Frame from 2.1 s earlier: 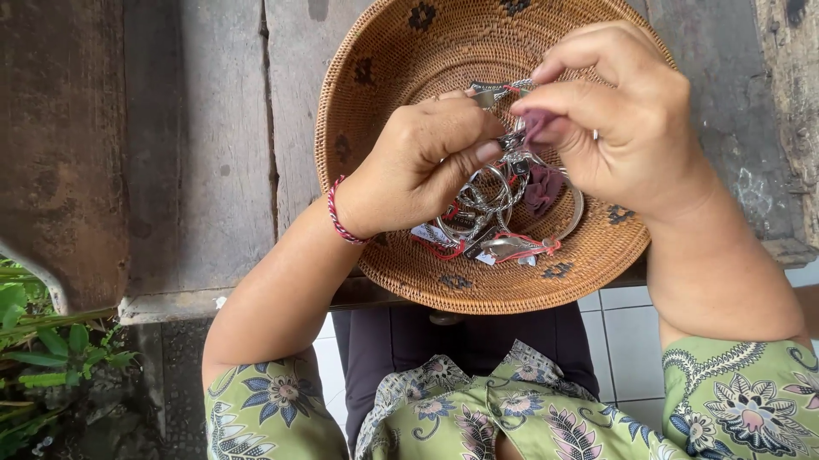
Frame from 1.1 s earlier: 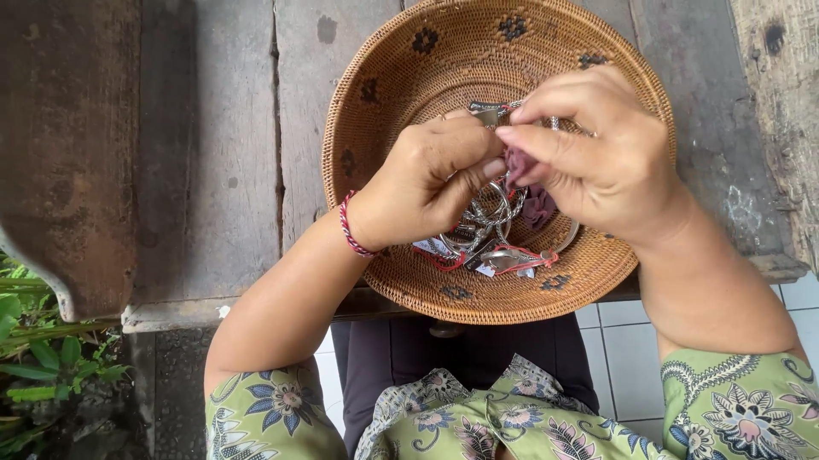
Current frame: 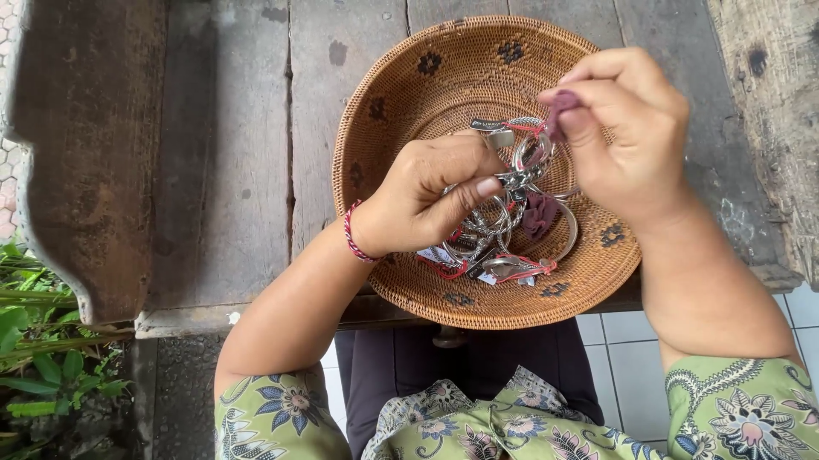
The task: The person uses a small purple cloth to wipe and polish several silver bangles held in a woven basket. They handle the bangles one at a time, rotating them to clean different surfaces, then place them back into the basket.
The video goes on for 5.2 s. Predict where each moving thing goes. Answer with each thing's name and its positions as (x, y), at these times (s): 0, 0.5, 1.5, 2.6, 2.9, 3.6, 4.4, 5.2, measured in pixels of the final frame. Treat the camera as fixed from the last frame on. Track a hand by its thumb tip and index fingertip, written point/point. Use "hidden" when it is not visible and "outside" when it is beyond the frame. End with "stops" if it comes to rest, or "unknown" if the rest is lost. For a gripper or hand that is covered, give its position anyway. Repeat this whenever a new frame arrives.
small purple polishing cloth: (562, 112) (550, 151) (588, 153) (520, 173) (517, 176) (542, 142) (523, 155) (542, 166)
ornate silver cuff with flat ends: (517, 162) (512, 160) (507, 153) (499, 151) (499, 152) (509, 156) (508, 155) (498, 173)
left hand: (494, 184)/(491, 197) (493, 176)/(494, 185) (490, 173)/(494, 185) (502, 182)/(495, 195) (503, 182)/(492, 201) (498, 179)/(504, 178) (500, 170)/(500, 175) (500, 186)/(515, 181)
right hand: (565, 107)/(545, 93) (556, 148)/(531, 128) (588, 152)/(559, 121) (513, 181)/(498, 150) (510, 192)/(503, 157) (542, 134)/(560, 158) (519, 142)/(508, 122) (530, 171)/(532, 165)

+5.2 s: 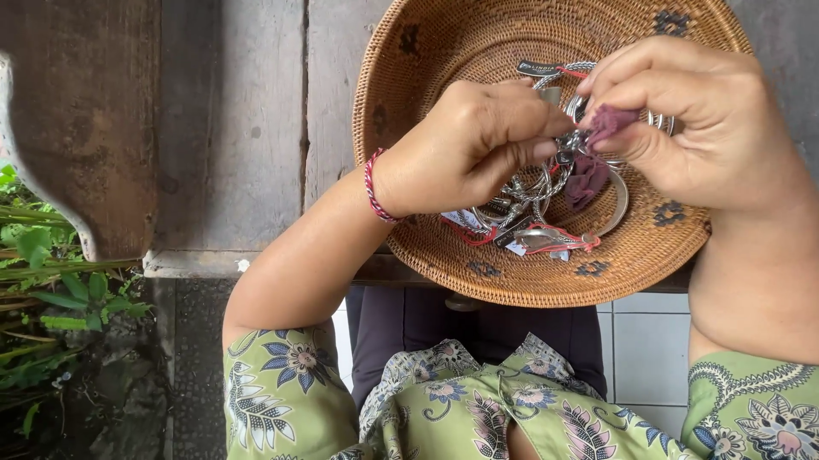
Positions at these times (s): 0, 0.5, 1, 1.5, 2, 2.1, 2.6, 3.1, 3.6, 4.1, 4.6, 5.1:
small purple polishing cloth: (608, 125) (632, 57) (627, 64) (604, 95) (592, 138) (604, 116) (680, 45) (718, 24) (714, 33) (748, 18) (727, 90) (714, 90)
ornate silver cuff with flat ends: (563, 130) (514, 78) hidden hidden hidden hidden hidden (474, 79) stops
smooth silver bangle with coiled detail: (499, 194) (499, 194) (515, 181) (545, 114) (548, 78) (547, 68) (497, 76) hidden hidden hidden hidden hidden
twisted silver open bangle: hidden hidden hidden hidden hidden hidden (610, 65) (641, 73) (647, 74) (669, 66) (682, 70) (675, 69)
rope-textured silver bangle with knob ends: hidden hidden hidden hidden (542, 169) (545, 158) (548, 130) (553, 113) (581, 142) (595, 121) (602, 121) (585, 111)
left hand: (557, 146)/(575, 142) (465, 105)/(508, 85) (507, 168)/(496, 142) (521, 84)/(502, 94) (507, 49)/(492, 63) (503, 45)/(483, 64) (492, 52)/(457, 22) (517, 135)/(498, 132) (529, 78)/(516, 83) (495, 71)/(493, 38) (571, 144)/(610, 73) (573, 174)/(552, 173)
right hand: (593, 130)/(595, 122) (613, 54)/(625, 49) (599, 64)/(621, 55) (589, 87)/(589, 74) (561, 146)/(570, 140) (578, 121)/(589, 116) (647, 43)/(647, 64) (692, 24)/(663, 52) (688, 38)/(662, 59) (721, 18)/(696, 52) (756, 22)/(715, 56) (740, 18)/(700, 51)

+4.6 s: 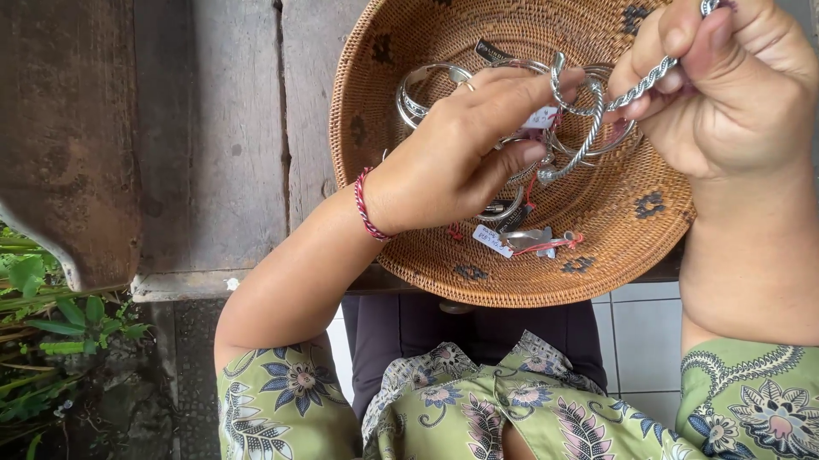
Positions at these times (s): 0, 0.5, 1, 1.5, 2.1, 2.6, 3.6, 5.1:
small purple polishing cloth: (691, 84) (678, 85) (718, 69) (699, 94) (682, 118) (660, 111) hidden (606, 106)
twisted silver open bangle: (646, 66) (640, 66) (645, 56) (643, 61) (607, 82) (601, 80) hidden hidden
rope-textured silver bangle with knob ends: (572, 121) (552, 114) (529, 108) (566, 130) (521, 126) hidden hidden hidden
left hand: (545, 146)/(575, 75) (544, 178)/(526, 176) (513, 122)/(523, 123) (539, 135)/(581, 81) (491, 94)/(497, 111) (435, 70)/(424, 17) (497, 164)/(488, 145) (522, 132)/(544, 109)
right hand: (712, 17)/(677, 51) (696, 14)/(663, 46) (691, 86)/(657, 99) (696, 75)/(662, 96) (666, 64)/(634, 98) (638, 49)/(606, 88) (579, 124)/(543, 134) (554, 115)/(564, 96)

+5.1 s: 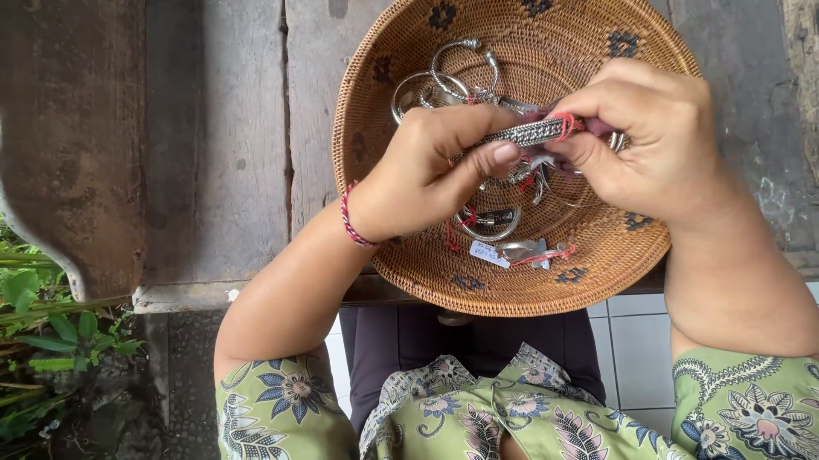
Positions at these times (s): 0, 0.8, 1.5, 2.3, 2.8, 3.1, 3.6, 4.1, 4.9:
small purple polishing cloth: (591, 126) (720, 23) (555, 103) (612, 74) (569, 126) (568, 111) (548, 142) (571, 115) (582, 109)
wide patterned silver cuff with red string: (544, 132) (564, 94) (535, 104) (568, 111) (546, 124) (545, 115) (541, 114) (547, 122) (553, 125)
left hand: (512, 151)/(533, 129) (541, 118)/(557, 103) (533, 123)/(530, 131) (536, 141)/(542, 137) (535, 145)/(538, 144) (537, 139)/(516, 163) (532, 138)/(522, 167) (535, 143)/(519, 173) (535, 146)/(530, 169)
right hand: (543, 135)/(552, 117) (703, 21)/outside (530, 104)/(532, 51) (615, 57)/(597, 42) (555, 132)/(547, 101) (558, 106)/(555, 81) (538, 147)/(551, 127) (559, 110)/(583, 102) (579, 114)/(600, 92)

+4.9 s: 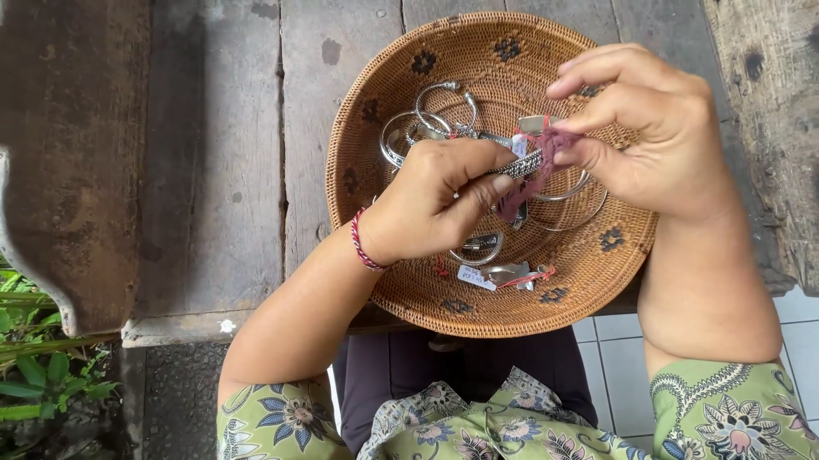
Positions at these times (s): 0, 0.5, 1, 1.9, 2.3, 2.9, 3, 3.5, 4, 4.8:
small purple polishing cloth: (552, 148) (569, 124) (546, 157) (554, 150) (554, 158) (534, 173) (559, 155) (592, 106) (580, 133) (571, 152)
wide patterned silver cuff with red string: (526, 162) (530, 169) (515, 170) (528, 169) (527, 174) (511, 177) (525, 171) (547, 153) (548, 164) (536, 168)
left hand: (512, 181)/(508, 201) (511, 183)/(514, 192) (488, 176)/(487, 194) (510, 184)/(505, 196) (507, 190)/(513, 188) (510, 190)/(496, 198) (505, 185)/(496, 196) (502, 177)/(513, 181) (501, 183)/(518, 186) (500, 176)/(520, 182)
right hand: (548, 153)/(566, 133) (578, 100)/(561, 102) (549, 158)/(530, 147) (544, 146)/(540, 132) (545, 163)/(539, 139) (512, 182)/(517, 158) (548, 150)/(540, 153) (587, 113)/(583, 63) (580, 121)/(586, 99) (570, 149)/(568, 125)

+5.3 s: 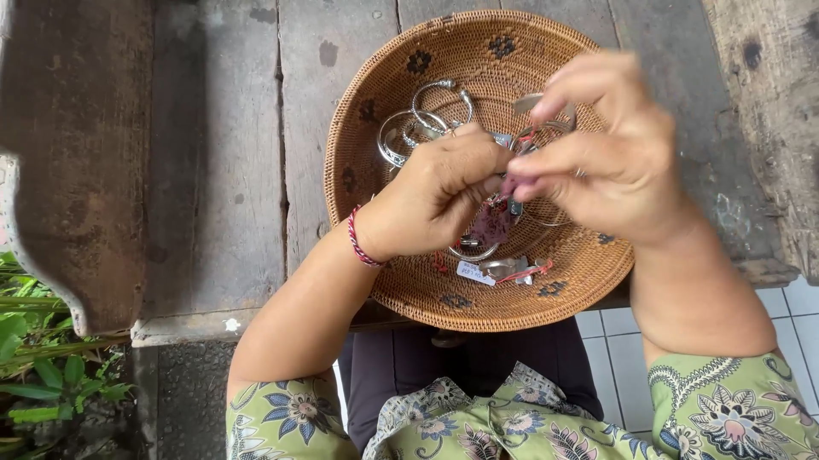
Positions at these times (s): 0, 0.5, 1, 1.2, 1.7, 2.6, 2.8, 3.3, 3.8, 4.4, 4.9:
small purple polishing cloth: (517, 184) (570, 136) (565, 130) (555, 134) (535, 159) (543, 154) (546, 156) (578, 116) (537, 160) (546, 163) (592, 137)
wide patterned silver cuff with red string: (523, 151) (533, 159) (519, 158) (516, 160) (513, 163) (513, 167) (511, 172) (524, 174) (508, 164) (515, 172) (498, 174)
left hand: (500, 175)/(507, 195) (494, 173)/(510, 179) (480, 174)/(501, 170) (494, 176)/(492, 184) (501, 176)/(506, 179) (497, 174)/(505, 178) (500, 178)/(508, 181) (494, 185)/(501, 189) (497, 173)/(508, 174) (499, 170)/(485, 185) (455, 146)/(436, 178)
right hand: (510, 192)/(516, 170) (577, 133)/(576, 112) (567, 141)/(553, 128) (553, 142)/(544, 127) (515, 168)/(529, 157) (534, 157)/(547, 147) (534, 178)/(545, 159) (599, 87)/(581, 98) (517, 179)/(530, 150) (542, 175)/(543, 161) (600, 126)/(566, 123)

